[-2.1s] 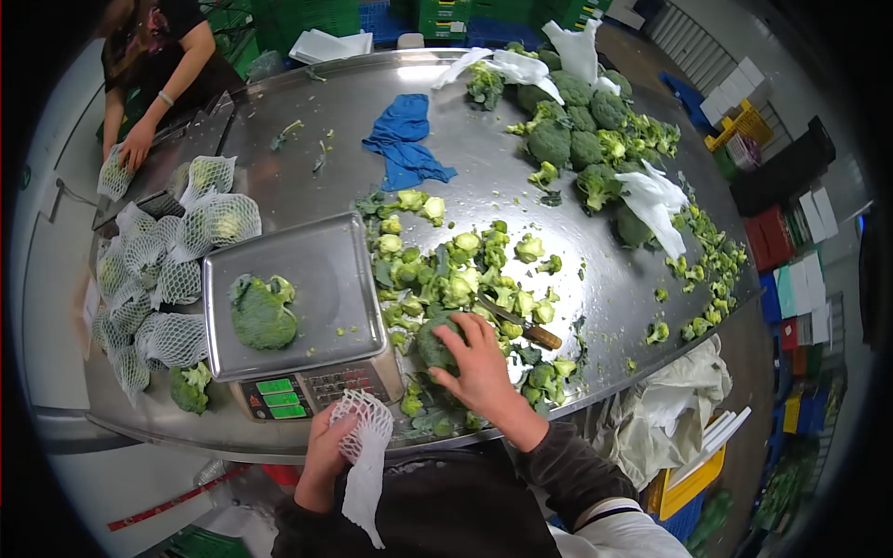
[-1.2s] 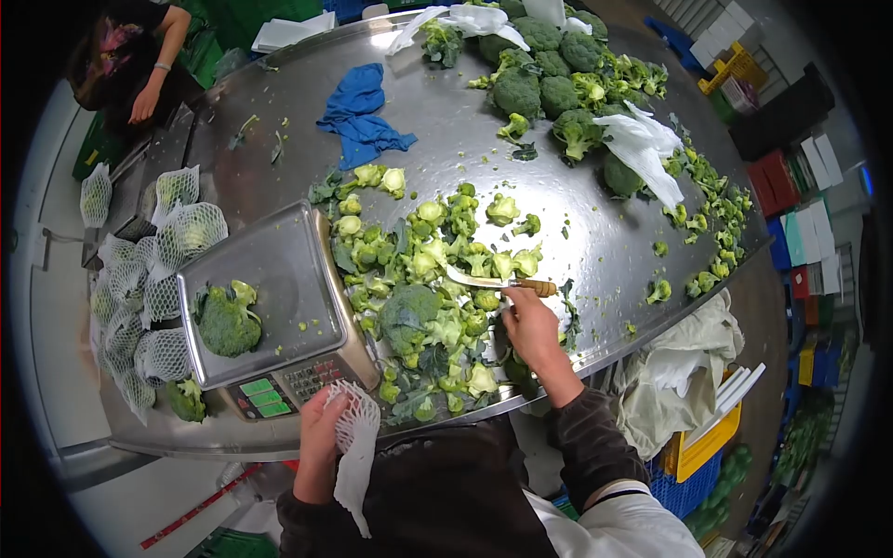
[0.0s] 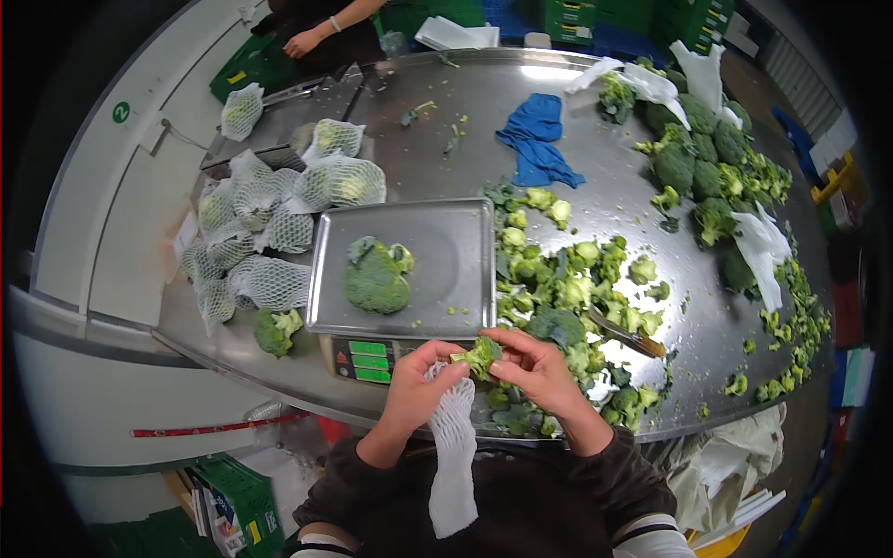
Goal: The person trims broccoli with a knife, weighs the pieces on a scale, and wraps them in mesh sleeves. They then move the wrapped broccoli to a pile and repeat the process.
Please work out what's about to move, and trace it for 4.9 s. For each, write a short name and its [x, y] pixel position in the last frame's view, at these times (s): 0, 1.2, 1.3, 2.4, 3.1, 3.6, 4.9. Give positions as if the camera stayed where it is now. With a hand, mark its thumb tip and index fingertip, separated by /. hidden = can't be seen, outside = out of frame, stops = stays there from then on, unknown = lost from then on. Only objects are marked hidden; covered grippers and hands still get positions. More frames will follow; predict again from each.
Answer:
broccoli head with leafy side: [378, 276] [364, 311] [365, 314] [372, 318] [374, 325] [371, 320] [400, 316]
white foam mesh sleeve: [452, 444] [356, 394] [358, 395] [353, 383] [351, 385] [351, 387] [344, 382]
small broccoli floret: [480, 357] [413, 305] [411, 298] [394, 305] [391, 313] [383, 302] hidden
left hand: [463, 370]/[463, 355] [356, 348]/[342, 284] [358, 354]/[343, 287] [384, 353]/[369, 293] [382, 352]/[375, 296] [385, 352]/[374, 291] [400, 345]/[398, 283]
right hand: [493, 367]/[484, 333] [416, 333]/[417, 300] [414, 328]/[415, 296] [418, 334]/[408, 314] [423, 336]/[403, 320] [407, 323]/[396, 303] [400, 244]/[386, 274]

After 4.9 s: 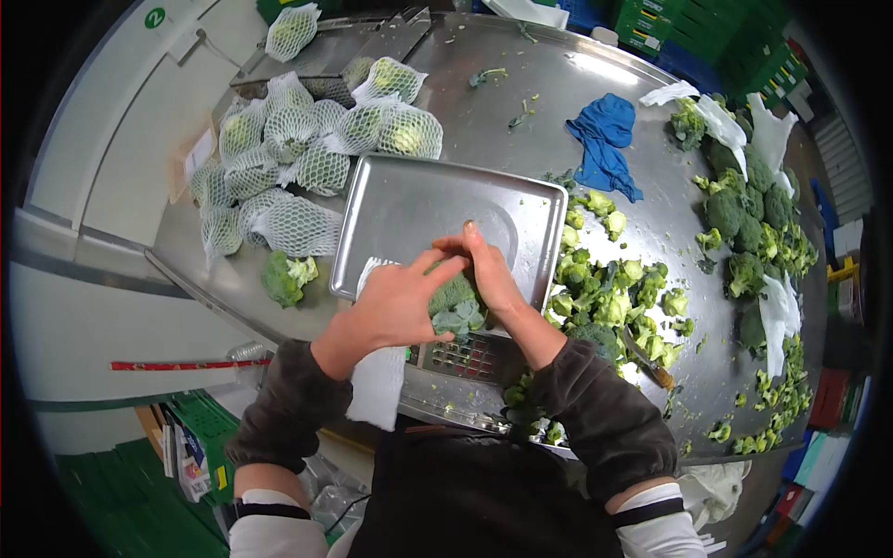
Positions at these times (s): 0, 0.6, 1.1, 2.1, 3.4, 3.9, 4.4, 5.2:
broccoli head with leafy side: [453, 303] [451, 287] [451, 287] [431, 342] [390, 277] [215, 122] [255, 122] [255, 122]
white foam mesh sleeve: [377, 365] [439, 428] [476, 434] [417, 410] [384, 266] [213, 122] [255, 122] [255, 122]
round dark green broccoli head: [594, 345] [594, 345] [594, 345] [594, 345] [594, 345] [594, 345] [587, 347] [448, 243]
left hand: [447, 334]/[460, 266] [424, 348]/[411, 284] [420, 376]/[427, 363] [376, 289]/[425, 295] [371, 328]/[355, 248] [201, 143]/[212, 139] [246, 136]/[234, 124] [324, 243]/[321, 221]
right hand: [475, 224]/[441, 249] [431, 386]/[443, 350] [477, 394]/[465, 381] [493, 374]/[490, 340] [435, 300]/[441, 246] [425, 307]/[425, 290] [564, 357]/[615, 326] [440, 291]/[484, 228]

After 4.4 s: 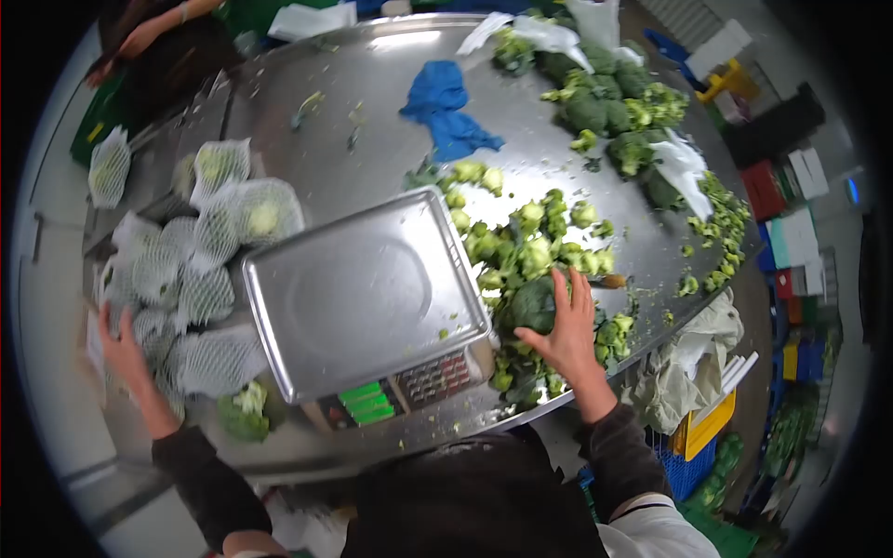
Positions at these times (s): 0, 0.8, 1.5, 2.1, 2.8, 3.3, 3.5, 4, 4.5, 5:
round dark green broccoli head: [536, 306] [363, 304] [367, 285] [530, 306] stops
bunch of flat white foam sleeves: [682, 167] [682, 167] [682, 167] [682, 167] [685, 167] [650, 269] [659, 269] [662, 279] [673, 276] [673, 276]
left hand: [124, 311]/[106, 304] [256, 371]/[238, 351] [377, 311]/[341, 248] [549, 336]/[552, 284] [559, 311]/[542, 265] [278, 339]/[248, 323] [333, 319]/[297, 299] [433, 248]/[410, 207] [545, 235]/[539, 210] [604, 256]/[617, 208]
right hand: [524, 329]/[551, 277] [387, 353]/[390, 276] [573, 338]/[577, 318] [687, 272]/[694, 260] [687, 206]/[694, 190] [669, 327]/[663, 304] [678, 316]/[678, 306] [667, 283]/[666, 271] [667, 228]/[674, 210] [662, 205]/[669, 186]

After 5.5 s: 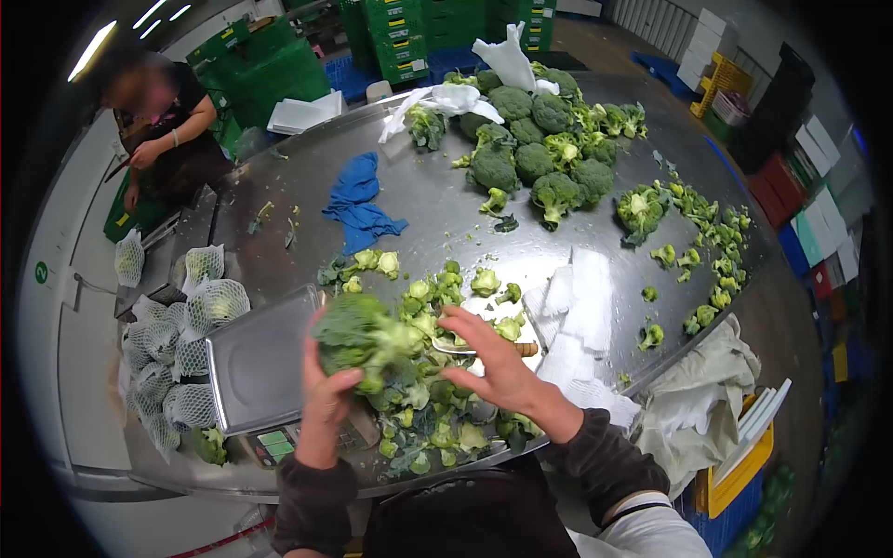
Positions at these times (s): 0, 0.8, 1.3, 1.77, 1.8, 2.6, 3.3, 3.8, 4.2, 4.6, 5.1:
broccoli head with pale stalk: [363, 339] [253, 382] stops
bunch of flat white foam sleeves: [579, 335] [569, 325] [570, 316] [559, 316] [556, 322] [574, 333] stops
white foam mesh sleeve: hidden hidden hidden [570, 288] [568, 295] [520, 374] [461, 413] [458, 407] [456, 429] [502, 451] [446, 448]
left hand: [360, 373]/[325, 307] [264, 404]/[220, 374] [300, 410]/[259, 374] [480, 404]/[472, 367] [487, 398]/[482, 363] [517, 385]/[524, 360] [445, 434]/[459, 404] [414, 390]/[447, 394] [436, 393]/[447, 373] [446, 405]/[442, 386] [359, 388]/[366, 388]
right hand: [455, 368]/[453, 320] [578, 328]/[600, 315] [585, 326]/[582, 331] [581, 352]/[571, 339] [578, 356]/[567, 341] [565, 325]/[566, 319] [480, 359]/[485, 341] [495, 334]/[492, 322] [475, 355]/[467, 347] [444, 383]/[440, 366] [442, 410]/[418, 417]

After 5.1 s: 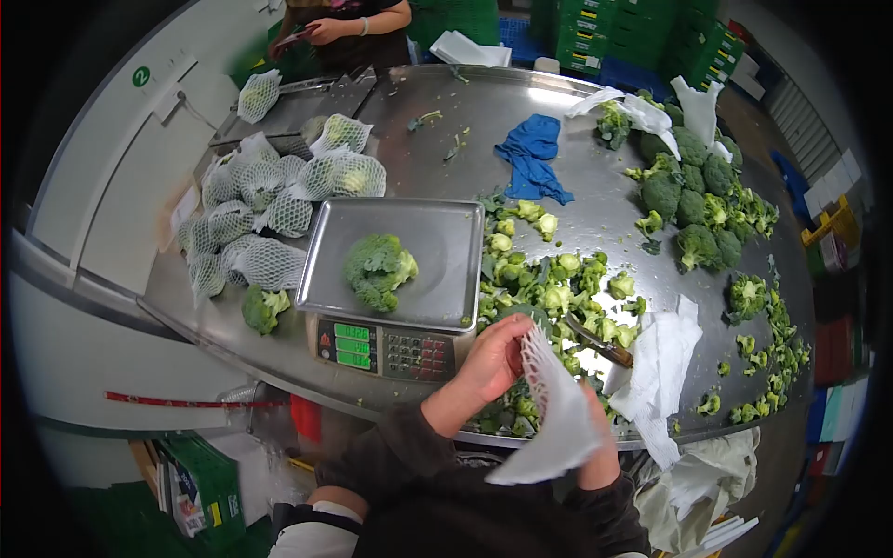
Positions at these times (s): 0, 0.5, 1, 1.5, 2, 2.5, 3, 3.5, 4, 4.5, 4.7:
round dark green broccoli head: [520, 322] [520, 322] [520, 322] [520, 322] [520, 322] [520, 322] [516, 331] [573, 346] [611, 346] stops
broccoli head with pale stalk: [380, 271] [380, 271] [372, 260] [409, 355] [398, 331] [285, 166] [290, 177] [290, 177] [290, 177] [316, 287] [321, 283]
white foam mesh sleeve: [555, 416] [452, 394] [373, 286] [400, 371] [396, 331] [285, 166] [290, 177] [290, 177] [290, 177] [316, 287] [321, 283]
digital scale with steel tray: [393, 283] [393, 283] [393, 283] [393, 283] [393, 283] [393, 283] [393, 283] [419, 282] [472, 281] stops
left hand: [524, 325]/[530, 328] [429, 380]/[436, 375] [338, 287]/[351, 284] [374, 311]/[413, 317] [363, 304]/[394, 290] [253, 183]/[272, 174] [313, 250]/[312, 248] [347, 268]/[343, 259] [394, 276]/[389, 261] [325, 314]/[319, 264] [326, 303]/[331, 259]
right hand: [577, 379]/[543, 376] [473, 355]/[457, 346] [397, 263]/[397, 242] [457, 353]/[436, 349] [452, 357]/[434, 355] [467, 364]/[458, 365] [501, 355]/[545, 317] [560, 366]/[606, 341] [595, 362]/[643, 342] [603, 371]/[639, 349] [603, 370]/[629, 348]

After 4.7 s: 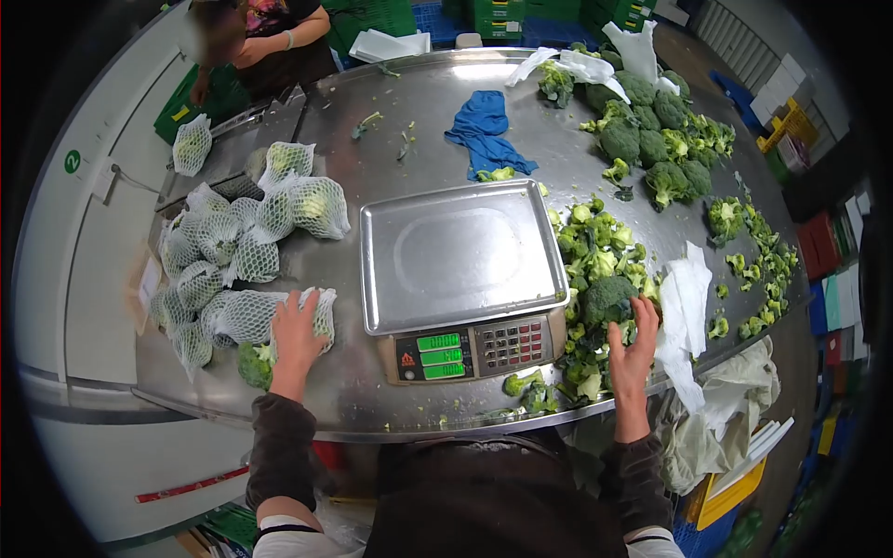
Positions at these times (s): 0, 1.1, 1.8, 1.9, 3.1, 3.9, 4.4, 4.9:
broccoli head with pale stalk: [310, 321] [309, 304] [310, 306] [310, 306] [294, 264] stops
white foam mesh sleeve: [310, 321] [311, 303] [313, 305] [313, 306] [294, 264] stops
digital scale with steel tray: [463, 276] [463, 276] [463, 276] [463, 276] [464, 278] [466, 275] [557, 238] [557, 238]
left hand: [322, 341]/[314, 295] [308, 311]/[286, 286] [310, 315]/[296, 287] [310, 315]/[297, 287] [373, 301]/[375, 301] [370, 310]/[367, 307] [449, 308]/[425, 279] [639, 278]/[617, 237]
right hand: [618, 328]/[637, 300] [562, 383]/[557, 378] [552, 382]/[547, 374] [552, 382]/[547, 374] [504, 360]/[509, 333] [661, 302]/[678, 280] [722, 232]/[748, 233] [727, 239]/[722, 235]

